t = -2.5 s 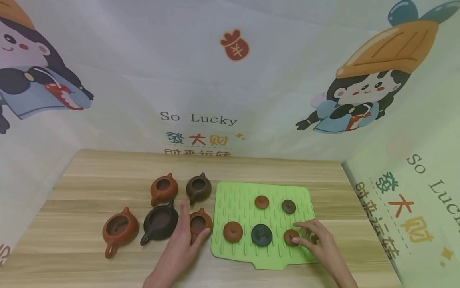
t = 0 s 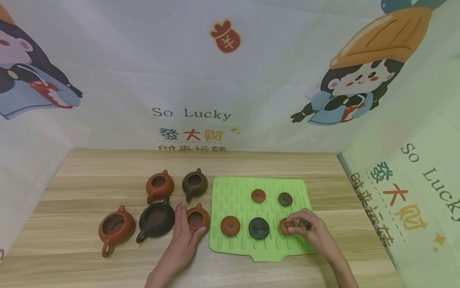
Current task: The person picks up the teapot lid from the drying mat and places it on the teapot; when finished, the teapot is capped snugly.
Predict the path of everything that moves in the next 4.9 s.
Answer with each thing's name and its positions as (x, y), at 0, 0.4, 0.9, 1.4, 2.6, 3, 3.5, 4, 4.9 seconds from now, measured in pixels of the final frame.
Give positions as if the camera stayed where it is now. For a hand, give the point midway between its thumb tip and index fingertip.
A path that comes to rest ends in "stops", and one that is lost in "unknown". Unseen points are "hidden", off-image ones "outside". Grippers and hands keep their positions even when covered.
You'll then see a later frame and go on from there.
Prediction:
small reddish-brown clay teapot lid: (287, 226) (287, 226) (284, 224) (281, 223) (263, 218) (255, 216) (237, 219) (224, 216) (201, 214)
right hand: (278, 219) (277, 219) (274, 217) (270, 216) (255, 212) (247, 211) (230, 212) (218, 209) (195, 208)

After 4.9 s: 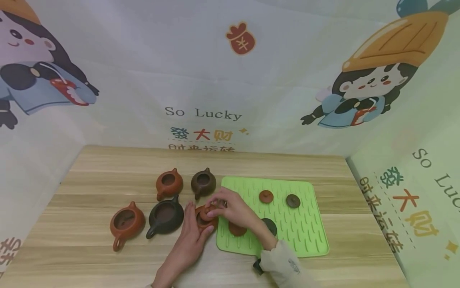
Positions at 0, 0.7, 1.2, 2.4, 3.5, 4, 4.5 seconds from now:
left hand: (200, 208) (199, 208) (200, 208) (164, 201) (163, 206) stops
right hand: (203, 206) (199, 209) (200, 209) (259, 213) (260, 220) stops

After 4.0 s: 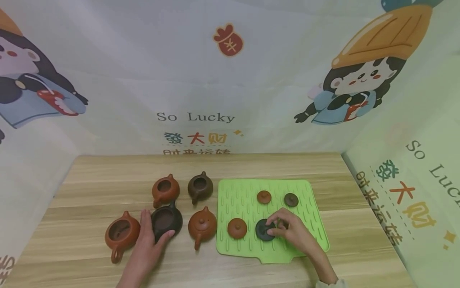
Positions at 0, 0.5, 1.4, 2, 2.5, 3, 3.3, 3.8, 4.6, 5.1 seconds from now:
black clay teapot lid: (265, 230) (265, 229) (253, 223) (242, 221) (236, 221) (227, 221) (220, 219) (208, 215) (185, 209) (172, 210)
right hand: (259, 222) (258, 222) (247, 217) (237, 215) (231, 215) (222, 214) (216, 212) (206, 209) (183, 202) (170, 203)

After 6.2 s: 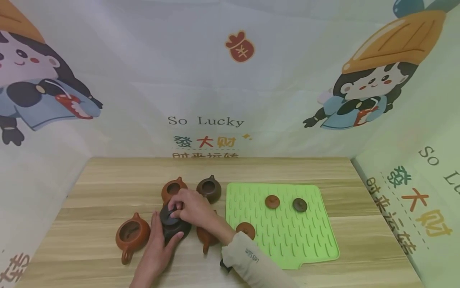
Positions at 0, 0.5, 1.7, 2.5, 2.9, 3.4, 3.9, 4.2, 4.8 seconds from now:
left hand: (169, 215) (168, 215) (169, 215) (123, 214) (128, 217) (136, 220) stops
right hand: (171, 208) (171, 211) (172, 214) (236, 209) (239, 223) (239, 225) (239, 224) (238, 224) (233, 219)

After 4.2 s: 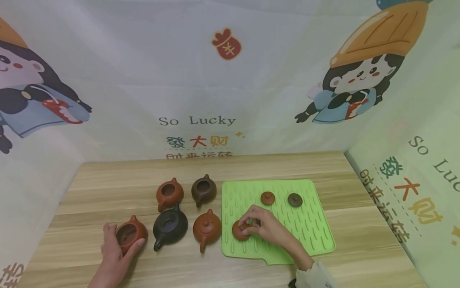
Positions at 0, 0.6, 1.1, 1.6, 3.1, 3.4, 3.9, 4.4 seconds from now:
large reddish-brown clay teapot lid: (242, 230) (235, 225) (224, 221) (212, 221) (185, 222) (180, 223) (168, 225) (160, 223)
right hand: (234, 222) (229, 217) (218, 214) (207, 214) (182, 215) (176, 216) (165, 219) (157, 216)

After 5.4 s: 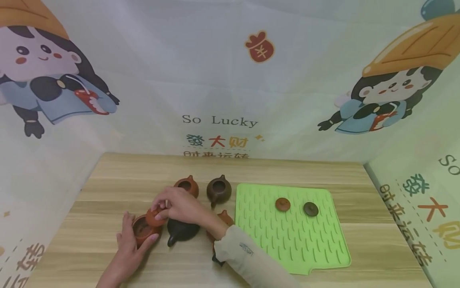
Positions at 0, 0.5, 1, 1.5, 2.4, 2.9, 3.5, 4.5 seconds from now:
large reddish-brown clay teapot lid: (156, 217) (148, 222) (146, 223) (144, 226) (143, 227) (143, 229) (141, 230) (144, 227)
left hand: (149, 216) (146, 216) (148, 216) (147, 216) (146, 216) (145, 217) (148, 218) (215, 183)
right hand: (154, 209) (146, 214) (145, 217) (142, 218) (142, 220) (142, 220) (142, 218) (291, 193)

